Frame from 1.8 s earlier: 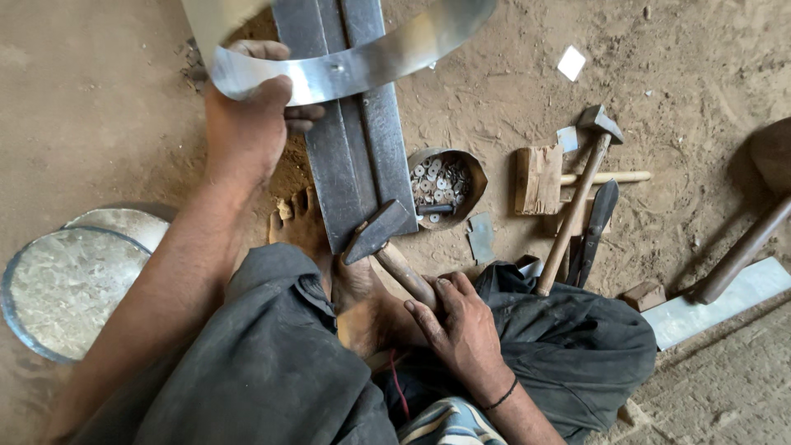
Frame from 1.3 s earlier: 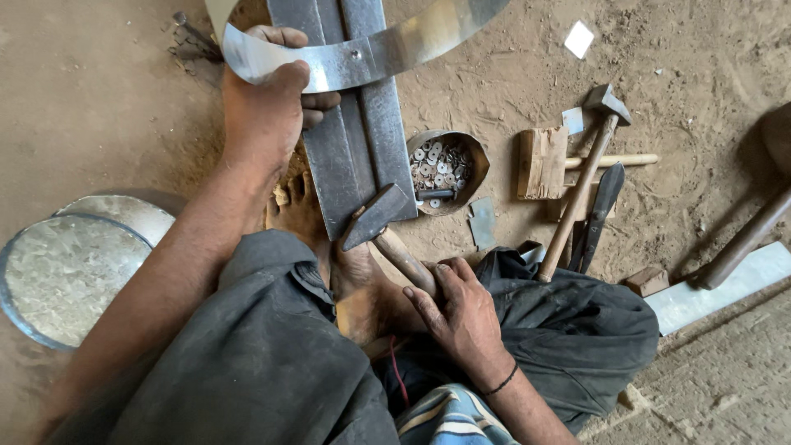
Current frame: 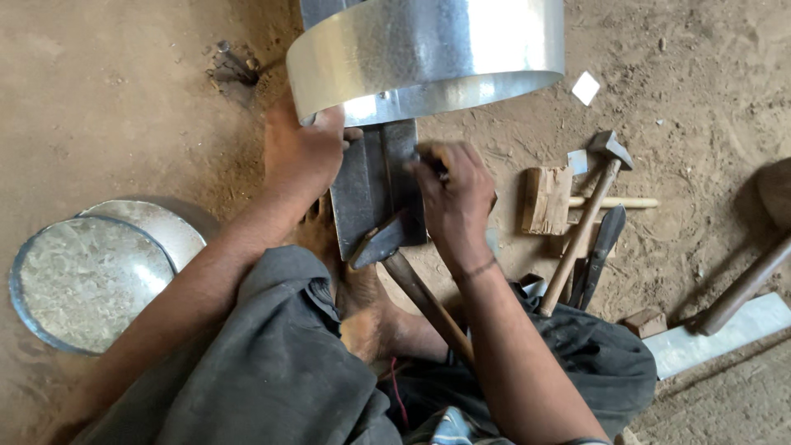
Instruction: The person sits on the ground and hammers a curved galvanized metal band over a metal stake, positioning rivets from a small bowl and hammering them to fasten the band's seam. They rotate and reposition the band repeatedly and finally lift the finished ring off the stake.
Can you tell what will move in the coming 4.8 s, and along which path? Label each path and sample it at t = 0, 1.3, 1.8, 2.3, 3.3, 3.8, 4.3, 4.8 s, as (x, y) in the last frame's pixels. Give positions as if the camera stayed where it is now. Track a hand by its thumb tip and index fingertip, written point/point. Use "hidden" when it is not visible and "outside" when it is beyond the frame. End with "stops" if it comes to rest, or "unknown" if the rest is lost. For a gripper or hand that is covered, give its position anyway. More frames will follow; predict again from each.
left hand: (332, 91)/(339, 84) (335, 103)/(340, 73) (335, 91)/(317, 78) (350, 88)/(307, 87) (337, 107)/(328, 78) (339, 106)/(336, 73) (336, 107)/(333, 84) (339, 112)/(331, 79)
right hand: (409, 159)/(420, 149) (418, 322)/(441, 294) (498, 264)/(484, 256) (443, 191)/(438, 221) (465, 124)/(473, 104) (469, 125)/(474, 123) (389, 126)/(405, 102) (420, 286)/(438, 260)

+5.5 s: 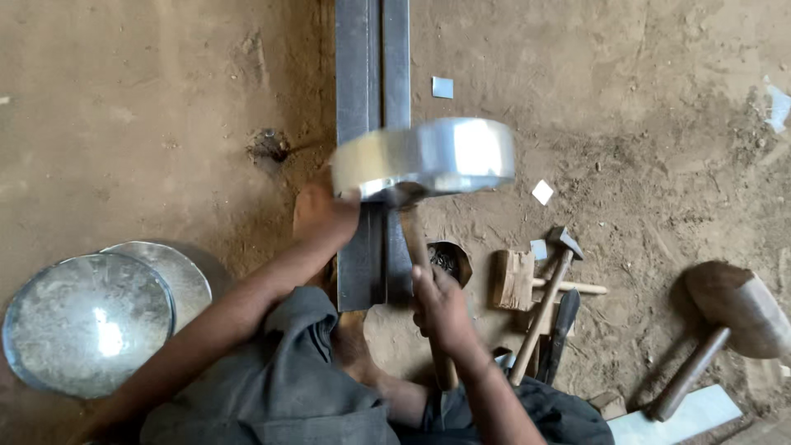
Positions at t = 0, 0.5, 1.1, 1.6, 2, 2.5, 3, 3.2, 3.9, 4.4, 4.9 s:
left hand: (355, 183)/(333, 164) (355, 185)/(348, 164) (371, 182)/(340, 145) (366, 180)/(342, 153) (356, 186)/(342, 169) (358, 180)/(351, 161) (363, 174)/(349, 154) (367, 176)/(342, 142) (366, 174)/(333, 142) (363, 177)/(347, 140) (371, 167)/(345, 139)
right hand: (425, 272)/(422, 279) (425, 261)/(418, 268) (405, 200)/(421, 202) (408, 211)/(424, 209) (437, 296)/(440, 301) (467, 309)/(466, 321) outside/(722, 417) (495, 302)/(496, 329) (463, 300)/(462, 318) (440, 264)/(432, 286) (427, 258)/(421, 283)

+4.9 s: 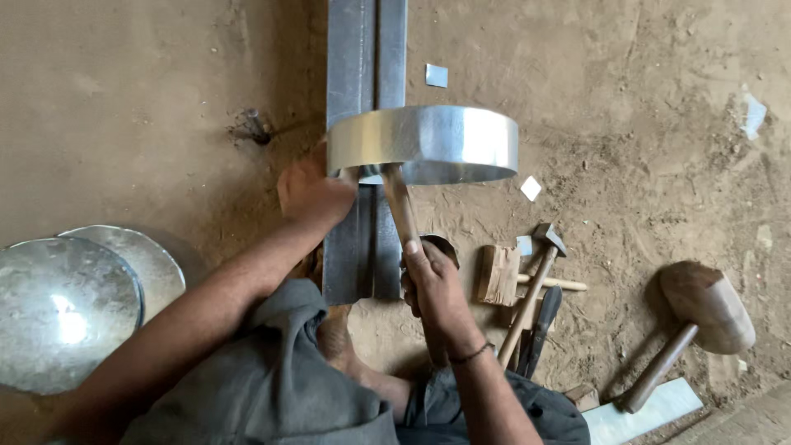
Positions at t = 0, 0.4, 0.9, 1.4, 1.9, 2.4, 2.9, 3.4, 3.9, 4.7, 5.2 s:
left hand: (359, 156)/(332, 125) (369, 175)/(338, 145) (348, 164)/(344, 133) (343, 160)/(321, 122) (319, 154)/(296, 111) (349, 206)/(330, 180) (343, 189)/(335, 192) (286, 97)/(298, 111) (312, 119)/(300, 130) (277, 136)/(295, 169) (341, 189)/(348, 168)
right hand: (414, 253)/(408, 278) (428, 237)/(418, 262) (428, 225)/(420, 259) (425, 234)/(418, 259) (414, 325)/(422, 317) (389, 200)/(397, 183) (389, 198)/(391, 194) (425, 153)/(421, 145) (468, 168)/(459, 187) (481, 177)/(460, 196) (506, 239)/(473, 243)

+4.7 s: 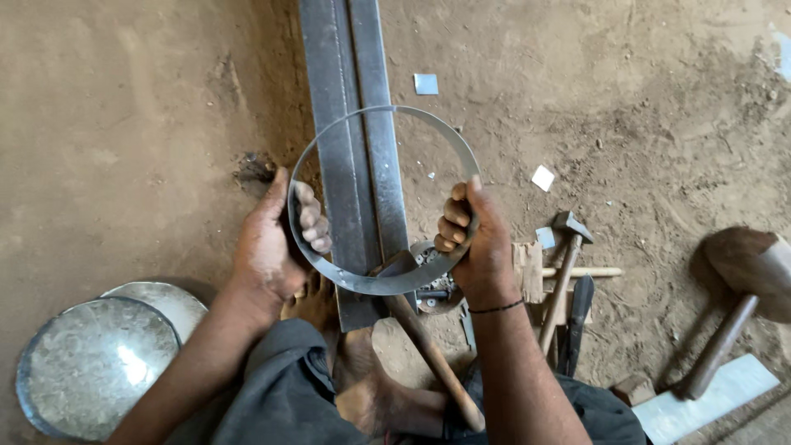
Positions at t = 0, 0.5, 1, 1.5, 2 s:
left hand: (278, 176)/(298, 204) (343, 217)/(350, 193) (256, 142)/(271, 145) (289, 149)/(301, 156) (275, 169)/(293, 169)
right hand: (482, 181)/(464, 203) (519, 239)/(487, 247) (405, 378)/(422, 368) (643, 341)/(643, 344) (494, 332)/(495, 347)

